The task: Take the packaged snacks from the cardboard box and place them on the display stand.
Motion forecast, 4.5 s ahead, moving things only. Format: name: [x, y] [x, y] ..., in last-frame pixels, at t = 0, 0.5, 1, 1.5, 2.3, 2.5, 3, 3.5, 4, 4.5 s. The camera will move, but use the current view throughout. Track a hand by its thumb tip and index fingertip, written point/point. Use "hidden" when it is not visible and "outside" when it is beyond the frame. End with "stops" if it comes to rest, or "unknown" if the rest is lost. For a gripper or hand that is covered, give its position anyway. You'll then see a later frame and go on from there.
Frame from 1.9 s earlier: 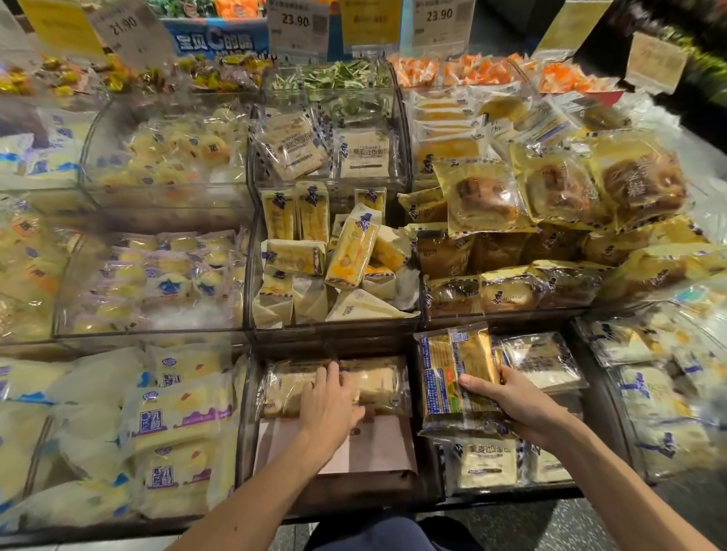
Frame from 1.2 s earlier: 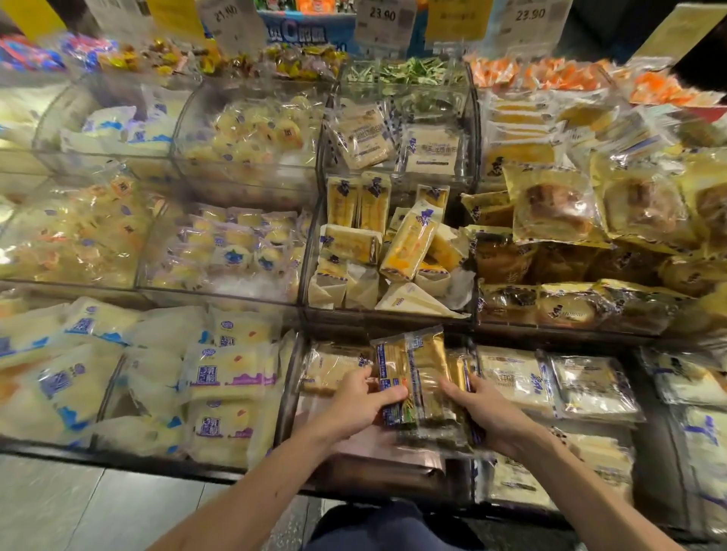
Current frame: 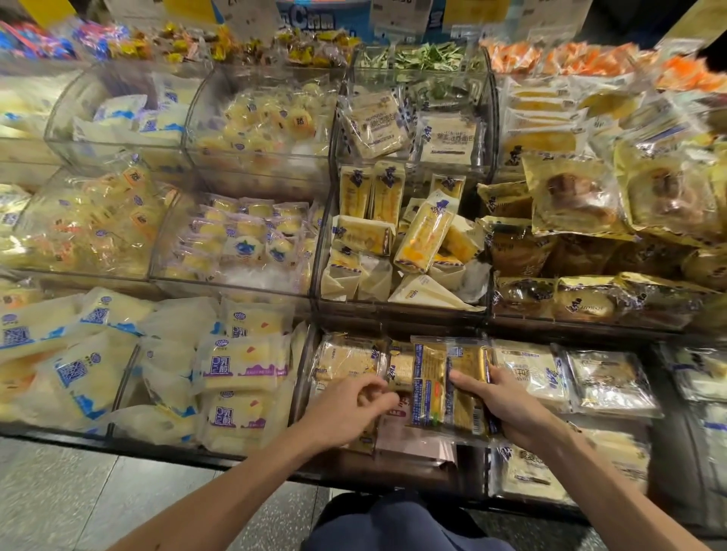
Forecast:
brown toast packet: [457, 386] [524, 376] [515, 399] [494, 406] [363, 395] [355, 416] [354, 441] [341, 450] [335, 464] hidden
brown toast packet: hidden [419, 369] [426, 429] stops
left hand: [400, 399]/[393, 387] [413, 385]/[415, 363] [415, 459]/[411, 456] [440, 427]/[434, 403] [353, 393]/[337, 330] [340, 385]/[339, 368] [330, 434]/[340, 417] [316, 438]/[317, 432] [313, 449]/[316, 439] outside/[634, 529]
right hand: [449, 377]/[450, 372] [515, 347]/[519, 351] [502, 381]/[507, 370] [487, 398]/[493, 384] [425, 359]/[403, 370] [395, 408]/[392, 390] [386, 450]/[383, 433] [362, 450]/[363, 444] [363, 459]/[361, 458] outside

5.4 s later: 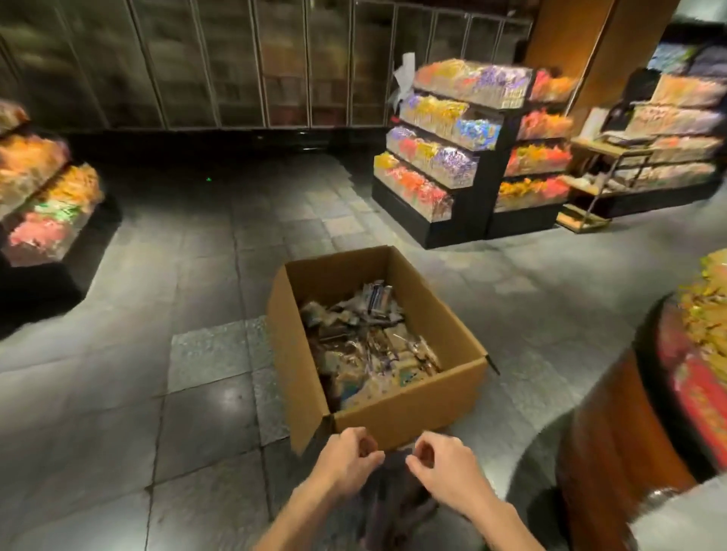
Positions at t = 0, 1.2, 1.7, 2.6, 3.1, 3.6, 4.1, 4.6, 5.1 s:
cake packet with blue and teal print: hidden hidden hidden [264, 266] outside hidden outside outside outside
cake packet with blue and teal print: hidden hidden hidden [323, 278] outside outside outside outside outside
left hand: [385, 452]/[379, 454] [371, 407]/[351, 387] [361, 401]/[351, 382] [260, 276]/[254, 266] outside unknown
right hand: [404, 456]/[417, 461] [395, 410]/[383, 370] [392, 400]/[388, 388] [316, 273]/[314, 270] outside outside outside outside outside

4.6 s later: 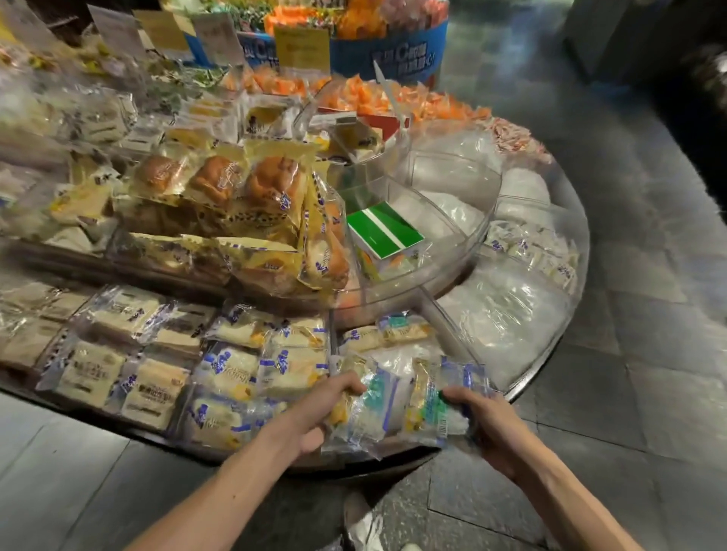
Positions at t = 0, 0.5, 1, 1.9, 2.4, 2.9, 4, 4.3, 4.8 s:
cake packet with blue and teal print: [363, 403] [372, 365] [366, 365] stops
cake packet with blue and teal print: [445, 400] [472, 346] [467, 325] [537, 299] [595, 235] [592, 214] [498, 277] [480, 300] [500, 310]
small white snack packet: hidden hidden hidden [476, 284] [507, 232] [496, 233] [506, 241] [506, 241] hidden
cake packet with blue and teal print: hidden hidden hidden hidden hidden hidden [440, 304] [404, 339] [419, 350]
left hand: [373, 389]/[361, 395] [380, 407]/[394, 375] [371, 380]/[376, 353] [496, 256]/[498, 270] [539, 219]/[522, 210] [515, 211]/[507, 212] [467, 295]/[435, 288] [425, 323]/[381, 326] [421, 356]/[416, 350]
right hand: [443, 394]/[446, 404] [469, 340]/[463, 343] [466, 318]/[460, 335] [531, 290]/[533, 295] [594, 227]/[587, 237] [590, 204]/[580, 213] [492, 270]/[478, 272] [478, 291]/[459, 295] [499, 299]/[487, 303]

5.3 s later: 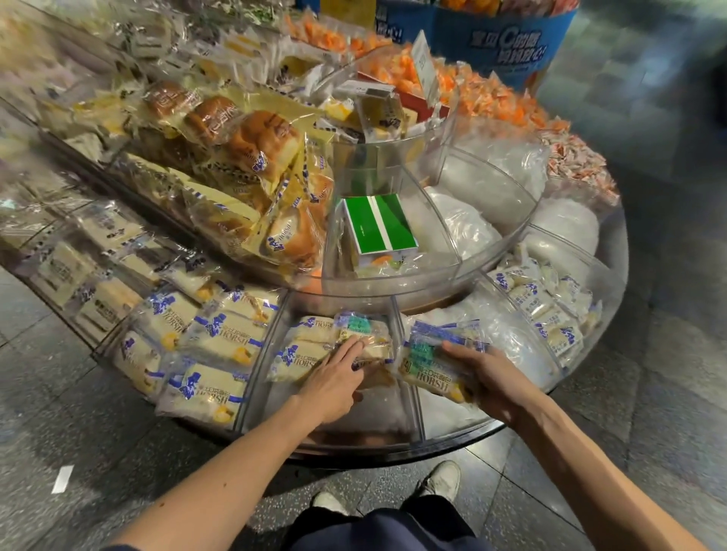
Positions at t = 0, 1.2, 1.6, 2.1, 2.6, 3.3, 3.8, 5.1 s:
cake packet with blue and teal print: [441, 361] [337, 377] [362, 387] [395, 386] [390, 393] [365, 360] [361, 387] [366, 448]
cake packet with blue and teal print: [369, 359] hidden hidden [355, 363] [355, 363] hidden hidden hidden
cake packet with blue and yellow print: hidden [314, 370] [301, 399] [300, 425] [292, 432] [283, 439] [283, 439] hidden
left hand: [342, 387]/[352, 386] [342, 337]/[338, 326] [329, 348]/[300, 363] [308, 412]/[287, 417] [297, 423]/[289, 411] [342, 374]/[350, 341] [345, 378]/[349, 364] [295, 396]/[284, 416]
right hand: [439, 348]/[429, 348] [331, 361]/[318, 358] [350, 371]/[342, 370] [396, 374]/[388, 373] [392, 380]/[384, 378] [415, 322]/[376, 368] [378, 390]/[384, 370] [324, 397]/[318, 378]

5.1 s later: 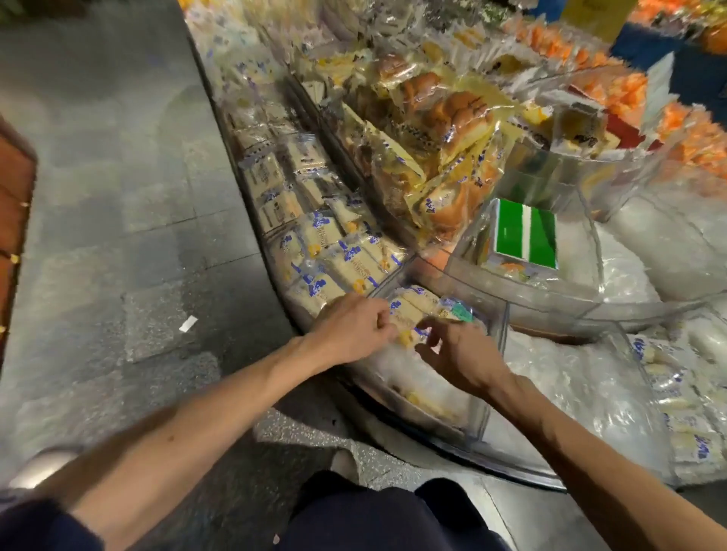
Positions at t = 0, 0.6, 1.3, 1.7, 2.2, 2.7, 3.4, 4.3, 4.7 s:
left hand: [394, 327]/[380, 337] outside outside outside outside outside outside outside unknown
right hand: [414, 344]/[413, 328] outside outside outside outside outside outside outside outside

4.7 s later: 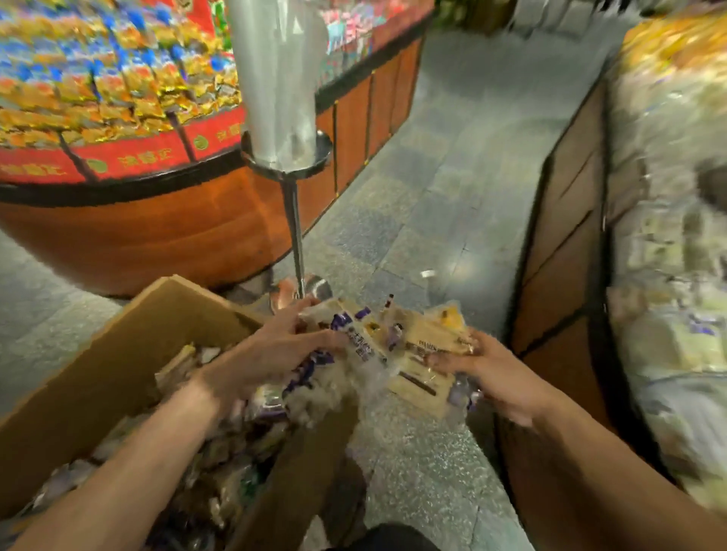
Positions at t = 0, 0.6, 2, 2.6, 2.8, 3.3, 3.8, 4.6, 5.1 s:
small white snack packet with blue lettering: [350, 335] outside outside outside outside outside hidden hidden hidden
pale square toast packet: [429, 364] outside hidden outside outside outside outside outside [726, 260]
bunch of blue-printed cake packets: [312, 386] outside outside outside outside outside outside outside outside
left hand: [359, 340]/[340, 302] outside outside outside outside outside outside outside [718, 260]/[709, 251]
right hand: [429, 370]/[424, 350] outside outside outside outside outside outside outside outside

